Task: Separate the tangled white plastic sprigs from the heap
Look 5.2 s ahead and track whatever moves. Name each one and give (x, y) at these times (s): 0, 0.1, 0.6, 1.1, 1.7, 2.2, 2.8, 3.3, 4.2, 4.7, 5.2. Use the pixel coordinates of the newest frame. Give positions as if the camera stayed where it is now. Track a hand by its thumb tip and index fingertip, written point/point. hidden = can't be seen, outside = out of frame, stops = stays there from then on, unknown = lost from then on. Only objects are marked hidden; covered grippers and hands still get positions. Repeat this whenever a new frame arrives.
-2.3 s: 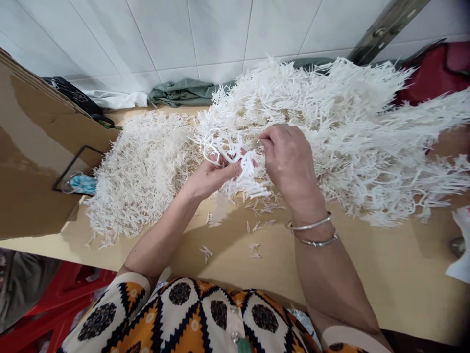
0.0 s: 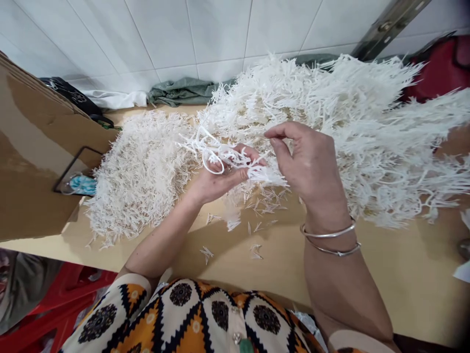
tangled bunch of white plastic sprigs: (228, 161) (225, 157) (222, 154) (226, 154) (231, 167) (217, 153) (221, 152) (214, 152) stops
left hand: (261, 179)/(261, 166) (258, 171)/(255, 160) (254, 157)/(248, 149) unknown
right hand: (275, 138)/(265, 137) (277, 136)/(265, 134) (255, 152)/(250, 149) (264, 145)/(250, 140) (266, 138)/(259, 144) (274, 136)/(267, 130) (251, 146)/(249, 148) (272, 133)/(263, 124) (273, 133)/(275, 129) (252, 153)/(248, 151) (260, 142)/(255, 143)

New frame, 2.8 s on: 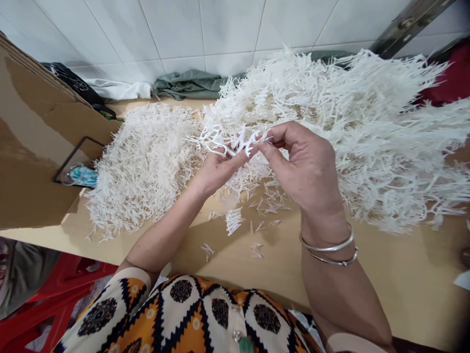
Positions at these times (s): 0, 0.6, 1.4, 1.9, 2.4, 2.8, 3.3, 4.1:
tangled bunch of white plastic sprigs: (229, 148) (222, 147) (220, 147) (219, 148) (220, 149) (219, 151) (221, 157) (225, 167)
left hand: (262, 149)/(257, 152) (258, 145)/(249, 147) unknown
right hand: (262, 143)/(260, 145) (286, 130)/(277, 120) (284, 130)/(287, 126) (263, 150)/(259, 148) (271, 139)/(266, 140) (256, 151)/(252, 144) (281, 131)/(281, 128) (251, 157)/(243, 139)

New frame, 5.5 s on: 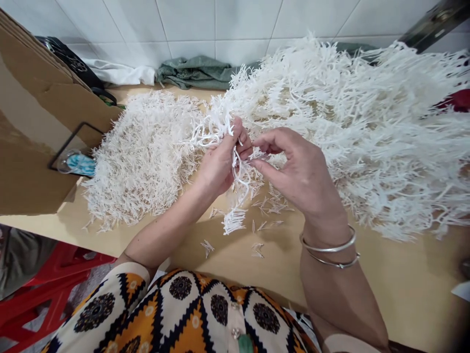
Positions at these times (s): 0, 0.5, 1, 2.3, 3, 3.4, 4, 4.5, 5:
tangled bunch of white plastic sprigs: (231, 160) (230, 162) (225, 154) (228, 154) (229, 161) (237, 160) (231, 166) (229, 146) (225, 144)
left hand: (233, 110)/(242, 132) (252, 115)/(243, 146) (241, 111)/(240, 141) (253, 113)/(249, 145) (214, 105)/(231, 120) (221, 112)/(236, 122) (224, 109)/(237, 140) (261, 135)/(249, 143) (262, 139)/(255, 144)
right hand: (254, 160)/(251, 147) (300, 131)/(294, 136) (255, 167)/(257, 138) (263, 151)/(261, 153) (283, 140)/(277, 142) (253, 151)/(258, 151) (279, 146)/(265, 145) (279, 134)/(265, 136) (283, 130)/(279, 129)

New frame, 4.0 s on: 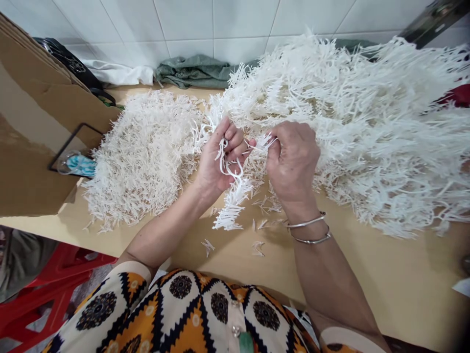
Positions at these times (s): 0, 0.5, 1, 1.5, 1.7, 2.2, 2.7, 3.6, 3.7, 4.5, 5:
tangled bunch of white plastic sprigs: (230, 165) (228, 145) (223, 143) (227, 146) (229, 145) (235, 152) (232, 148) (222, 143) (221, 143) (241, 154) (239, 151)
left hand: (222, 108)/(235, 139) (259, 133)/(247, 141) (260, 137)/(253, 142) (261, 151)/(257, 147) (264, 151)/(256, 153) (282, 158)/(268, 166) (278, 148)/(267, 153) unknown
right hand: (277, 145)/(263, 143) (277, 133)/(263, 134) (281, 128)/(277, 128) (270, 139)/(273, 147) (270, 136)/(269, 148) (300, 123)/(302, 141) (275, 141)/(268, 150) (296, 122)/(277, 135) (275, 135)/(271, 150) (283, 140)/(276, 138) (271, 155)/(261, 143)

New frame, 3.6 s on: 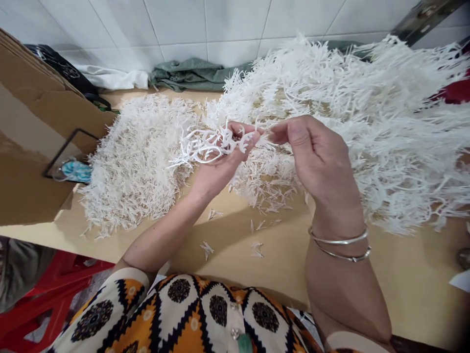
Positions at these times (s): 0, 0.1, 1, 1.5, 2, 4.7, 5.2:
tangled bunch of white plastic sprigs: (218, 146) (216, 145) (237, 156) (235, 154) (228, 153) hidden hidden
right hand: (290, 123)/(273, 137) (269, 137)/(266, 152) (278, 141)/(271, 139) (267, 157)/(257, 145) (258, 205)/(243, 173) unknown

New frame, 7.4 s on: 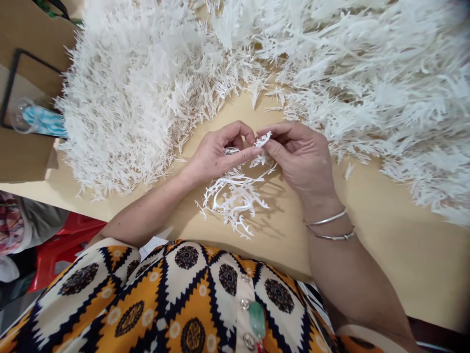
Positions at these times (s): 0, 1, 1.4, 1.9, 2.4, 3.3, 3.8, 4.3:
tangled bunch of white plastic sprigs: (237, 186) (236, 190) (236, 188) (236, 188) (236, 188) (237, 212) (239, 195) (243, 193)
left hand: (267, 151)/(252, 146) (260, 146)/(258, 138) (253, 142)/(262, 133) (251, 137)/(245, 135) (256, 140)/(247, 140) (272, 170)/(265, 168) (261, 143)/(252, 141) (267, 151)/(248, 141)
right hand: (260, 139)/(259, 136) (266, 139)/(260, 137) (253, 142)/(254, 130) (258, 143)/(259, 142) (252, 145)/(255, 133) (283, 119)/(278, 125) (258, 141)/(258, 141) (273, 134)/(267, 138)

